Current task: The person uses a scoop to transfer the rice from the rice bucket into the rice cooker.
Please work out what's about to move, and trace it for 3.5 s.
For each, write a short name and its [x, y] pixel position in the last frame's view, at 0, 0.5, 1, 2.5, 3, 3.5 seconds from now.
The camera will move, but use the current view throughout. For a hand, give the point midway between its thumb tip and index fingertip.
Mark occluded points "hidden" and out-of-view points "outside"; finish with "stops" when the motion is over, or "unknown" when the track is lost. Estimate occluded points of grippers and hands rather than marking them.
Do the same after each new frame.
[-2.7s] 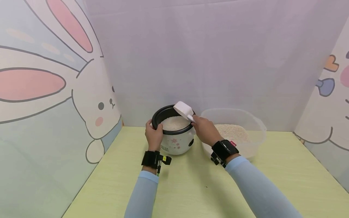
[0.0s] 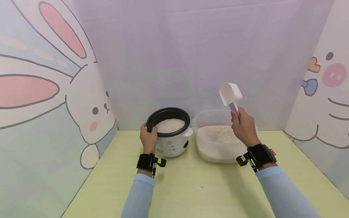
white plastic rice scoop: [231, 95] [259, 102] [270, 118] [259, 145] stops
right hand: [233, 114] [260, 121] [268, 133] [258, 155] [260, 157] [260, 157]

